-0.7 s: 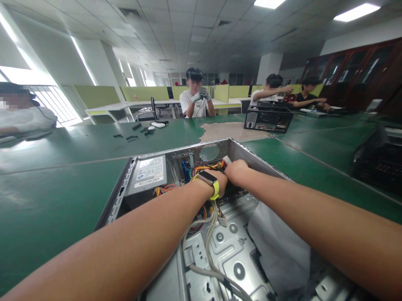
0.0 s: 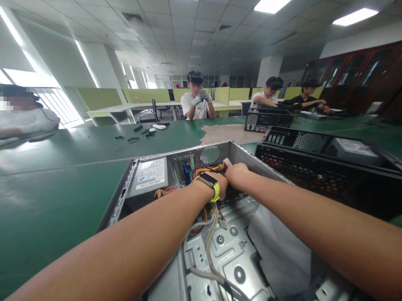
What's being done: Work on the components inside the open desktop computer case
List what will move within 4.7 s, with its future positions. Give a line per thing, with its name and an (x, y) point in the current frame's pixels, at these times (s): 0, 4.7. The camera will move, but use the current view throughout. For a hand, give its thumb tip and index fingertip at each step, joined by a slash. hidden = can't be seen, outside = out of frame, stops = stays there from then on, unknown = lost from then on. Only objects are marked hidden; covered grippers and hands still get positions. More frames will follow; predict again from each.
left hand: (220, 198)/(219, 189) (222, 206)/(222, 201)
right hand: (230, 178)/(229, 178) (240, 262)/(242, 255)

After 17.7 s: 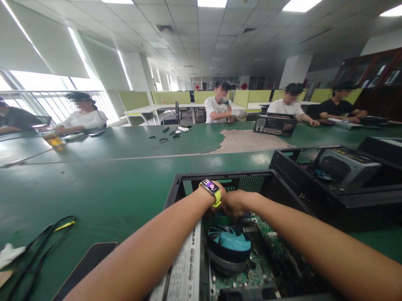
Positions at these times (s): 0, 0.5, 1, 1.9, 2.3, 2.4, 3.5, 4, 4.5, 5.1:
black computer case with teal CPU fan: (242, 242) (242, 242) (242, 242) (242, 242) (242, 242) (242, 242) (251, 230) (222, 159) (232, 116) (232, 116)
black computer case with dark-labelled power supply: (339, 186) (339, 186) (339, 186) (339, 186) (339, 186) (339, 186) (339, 186) (339, 186) (252, 167) (218, 161)
right hand: (241, 226)/(231, 217) (248, 216)/(244, 209) (249, 218)/(247, 210) (247, 220)/(243, 207) (250, 219)/(241, 204) (250, 219)/(241, 204) (262, 275)/(250, 257) (232, 184)/(236, 166) (287, 230)/(289, 208) (293, 194)/(292, 183)

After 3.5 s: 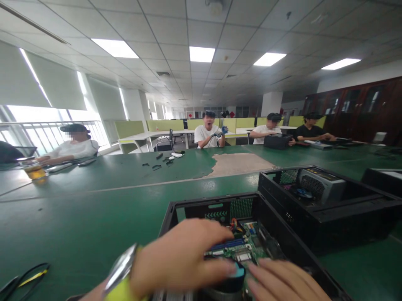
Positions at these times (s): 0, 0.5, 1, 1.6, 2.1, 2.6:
black computer case with teal CPU fan: (236, 247) (213, 185) (216, 154) stops
black computer case with dark-labelled power supply: (320, 203) (320, 203) (242, 190) (212, 186) (195, 217) (194, 229)
silver and black computer case: hidden (360, 175) (360, 175) (360, 175) (297, 192) (301, 193)
left hand: (210, 274)/(218, 254) (190, 208)/(198, 197) (228, 196)/(225, 183) (231, 189)/(225, 180) (214, 233)/(203, 225) (197, 265)/(188, 247)
right hand: (254, 300)/(242, 281) (225, 209)/(227, 190) (272, 248)/(271, 227) (275, 213)/(273, 203) (274, 194)/(276, 188) (287, 196)/(287, 187)

